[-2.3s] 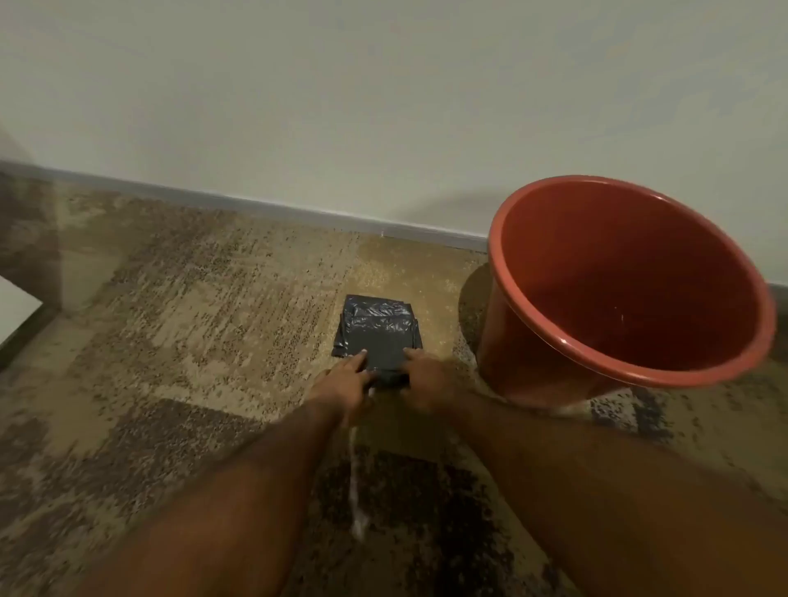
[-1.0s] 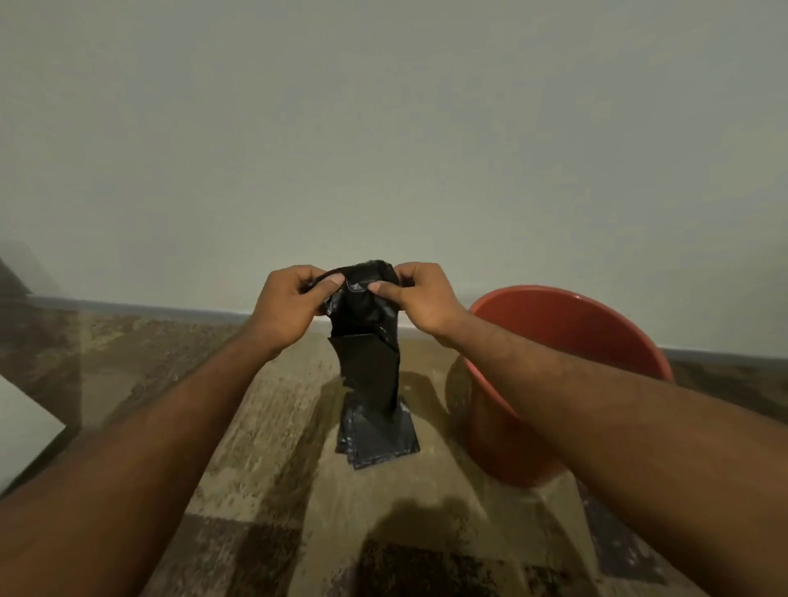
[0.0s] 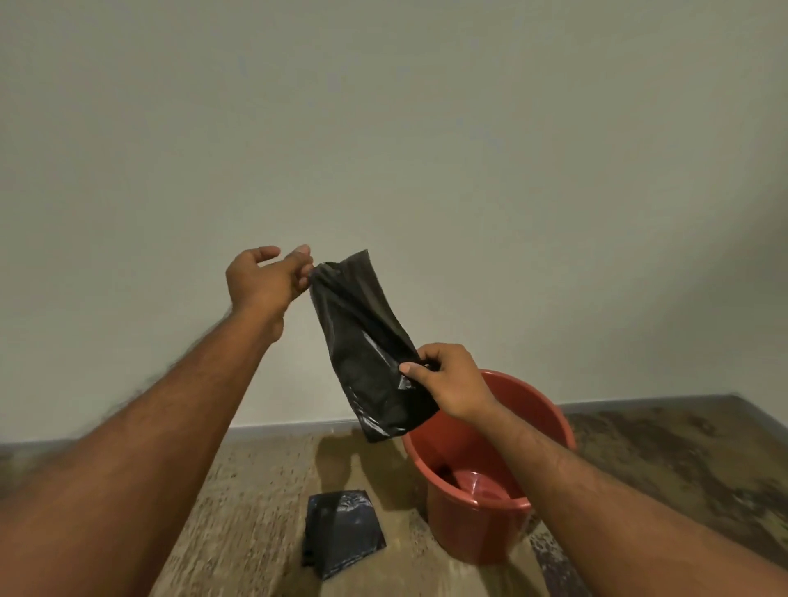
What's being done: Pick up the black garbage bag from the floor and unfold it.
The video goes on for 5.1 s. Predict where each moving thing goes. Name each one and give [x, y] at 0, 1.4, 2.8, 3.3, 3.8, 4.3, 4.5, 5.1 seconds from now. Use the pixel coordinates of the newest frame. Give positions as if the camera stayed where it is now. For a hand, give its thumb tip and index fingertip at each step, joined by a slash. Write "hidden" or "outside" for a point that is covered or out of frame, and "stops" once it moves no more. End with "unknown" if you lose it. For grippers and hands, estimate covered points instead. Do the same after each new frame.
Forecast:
black garbage bag: [367, 351] [314, 397] [360, 422] [323, 420] [333, 433] [331, 444] [345, 427] [297, 345]
left hand: [305, 245]/[280, 250] [308, 267]/[318, 242] [313, 377]/[304, 372] [240, 358]/[247, 366] [270, 343]/[274, 360] [338, 341]/[320, 374] [320, 402]/[279, 402] [196, 320]/[207, 309]
right hand: [401, 363]/[405, 373] [314, 380]/[329, 362] [379, 345]/[367, 332] [397, 345]/[393, 355] [378, 420]/[398, 430] [334, 404]/[337, 409] [409, 379]/[401, 386] [389, 330]/[381, 324]

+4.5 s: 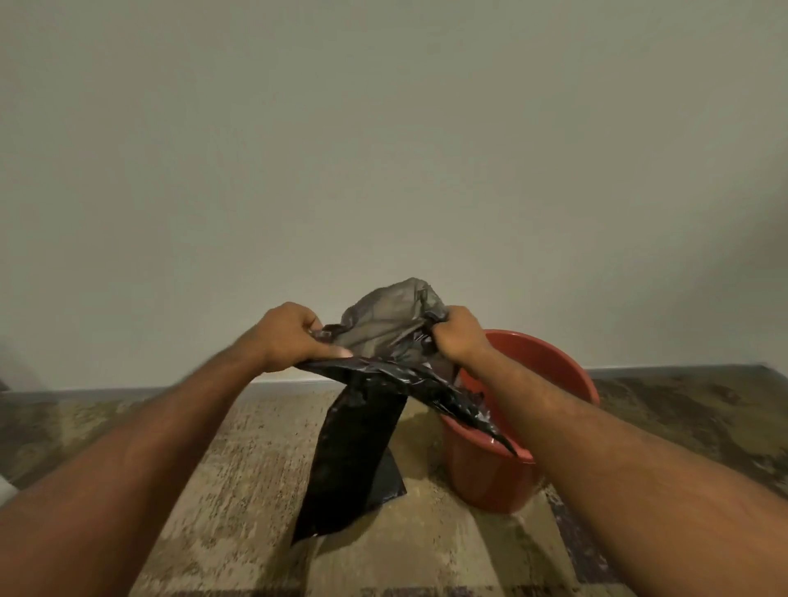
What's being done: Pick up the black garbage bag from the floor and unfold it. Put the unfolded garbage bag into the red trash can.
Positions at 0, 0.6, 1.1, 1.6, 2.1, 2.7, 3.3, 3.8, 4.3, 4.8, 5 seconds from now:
black garbage bag: [376, 375] [331, 294] [345, 405] [428, 247] [517, 377] [517, 439] [499, 399] [499, 408] [502, 409] [506, 401] [506, 402]
left hand: [355, 349]/[315, 348] [235, 264]/[246, 253] [265, 327]/[277, 342] [339, 117]/[353, 142] [443, 287]/[433, 308] [445, 361]/[446, 374] [440, 340]/[431, 352] [443, 350]/[444, 360] [433, 373]/[441, 380] [438, 358]/[427, 374] [436, 366]/[432, 372]
right hand: [438, 332]/[430, 339] [423, 280]/[415, 274] [405, 320]/[414, 346] [535, 145]/[535, 174] [627, 274]/[631, 298] [596, 363]/[594, 381] [567, 342]/[572, 355] [550, 357]/[547, 366] [562, 372]/[555, 381] [575, 364]/[573, 386] [584, 375]/[599, 400]

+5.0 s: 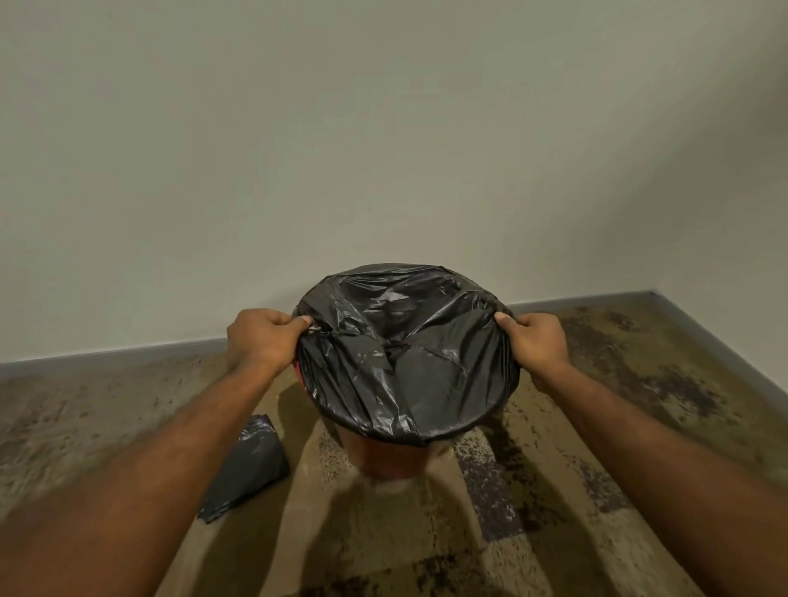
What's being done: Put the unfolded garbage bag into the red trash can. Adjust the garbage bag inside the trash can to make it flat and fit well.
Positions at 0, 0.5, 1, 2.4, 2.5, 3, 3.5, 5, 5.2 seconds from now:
left hand: [309, 315]/[304, 324] [304, 353]/[318, 354] [265, 301]/[273, 302] [329, 272]/[305, 265] [334, 295]/[310, 279] [283, 307]/[295, 315] [377, 312]/[378, 287] [317, 335]/[328, 296] [318, 334]/[326, 293]
right hand: [496, 313]/[512, 343] [489, 364]/[481, 364] [513, 289]/[510, 285] [438, 268]/[469, 256] [454, 295]/[484, 278] [518, 337]/[491, 339] [424, 319]/[423, 313] unknown

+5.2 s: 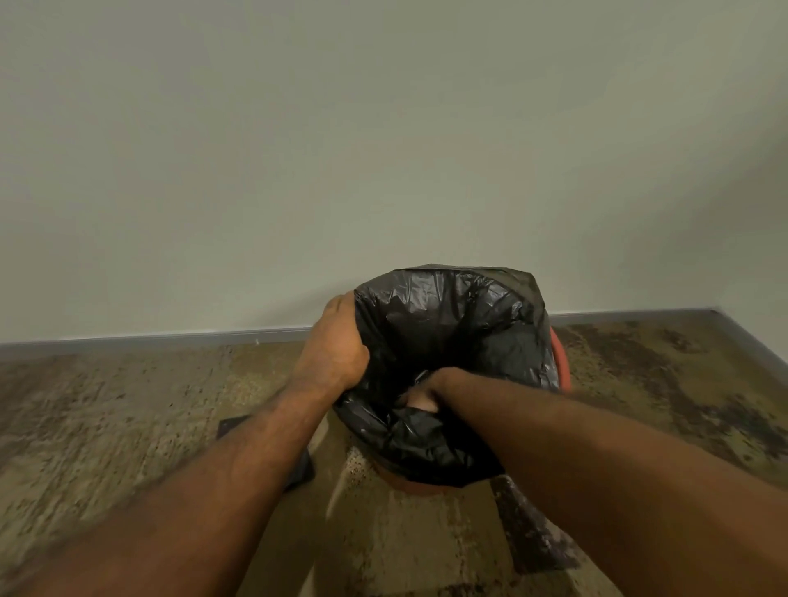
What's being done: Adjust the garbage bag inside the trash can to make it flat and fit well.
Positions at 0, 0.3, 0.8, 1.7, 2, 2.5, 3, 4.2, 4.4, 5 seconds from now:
left hand: [353, 340]/[363, 296] [352, 338]/[356, 296] [353, 340]/[357, 296] [361, 316]/[360, 280] [356, 285]/[371, 307] [355, 346]/[342, 335] [355, 374]/[345, 366] [397, 466]/[401, 467] [389, 461]/[393, 462] [338, 340]/[314, 321]
right hand: [414, 416]/[412, 409] [458, 419]/[453, 390] [514, 355]/[513, 318] [489, 299]/[490, 289] [506, 281]/[501, 318] [545, 358]/[543, 344] [531, 397]/[540, 397] [471, 481]/[470, 489] [475, 481]/[472, 486] [555, 340]/[569, 321]

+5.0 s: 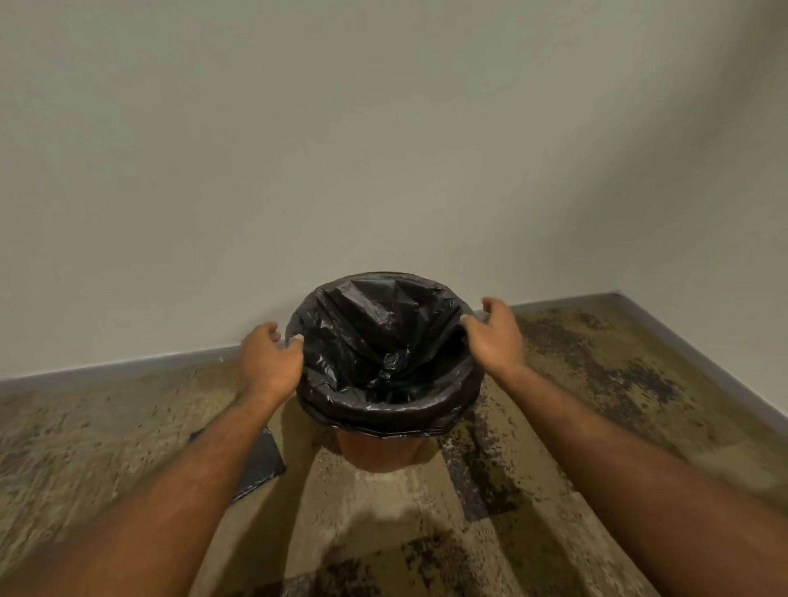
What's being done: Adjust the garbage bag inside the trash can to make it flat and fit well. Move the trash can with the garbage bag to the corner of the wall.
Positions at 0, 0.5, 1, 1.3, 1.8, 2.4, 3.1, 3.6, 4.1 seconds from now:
black garbage bag: [385, 352] [387, 351] [385, 337] [415, 295] [525, 202] [672, 232] [690, 266] [679, 268] [706, 229]
red trash can: [384, 379] [384, 378] [384, 364] [411, 324] [512, 243] [659, 254] [686, 275] [678, 275] [708, 232]
left hand: [295, 332]/[275, 321] [298, 337]/[306, 348] [297, 324]/[303, 349] [320, 287]/[323, 309] [405, 219]/[409, 236] [571, 238]/[566, 256] [620, 271]/[610, 284] [611, 271]/[596, 288] [557, 217]/[525, 209]
right hand: [467, 316]/[479, 302] [463, 331]/[456, 337] [464, 325]/[456, 330] [498, 301]/[492, 312] [621, 227]/[599, 251] [750, 252]/[726, 271] [754, 281]/[753, 298] [733, 286]/[732, 295] [676, 219]/[658, 206]

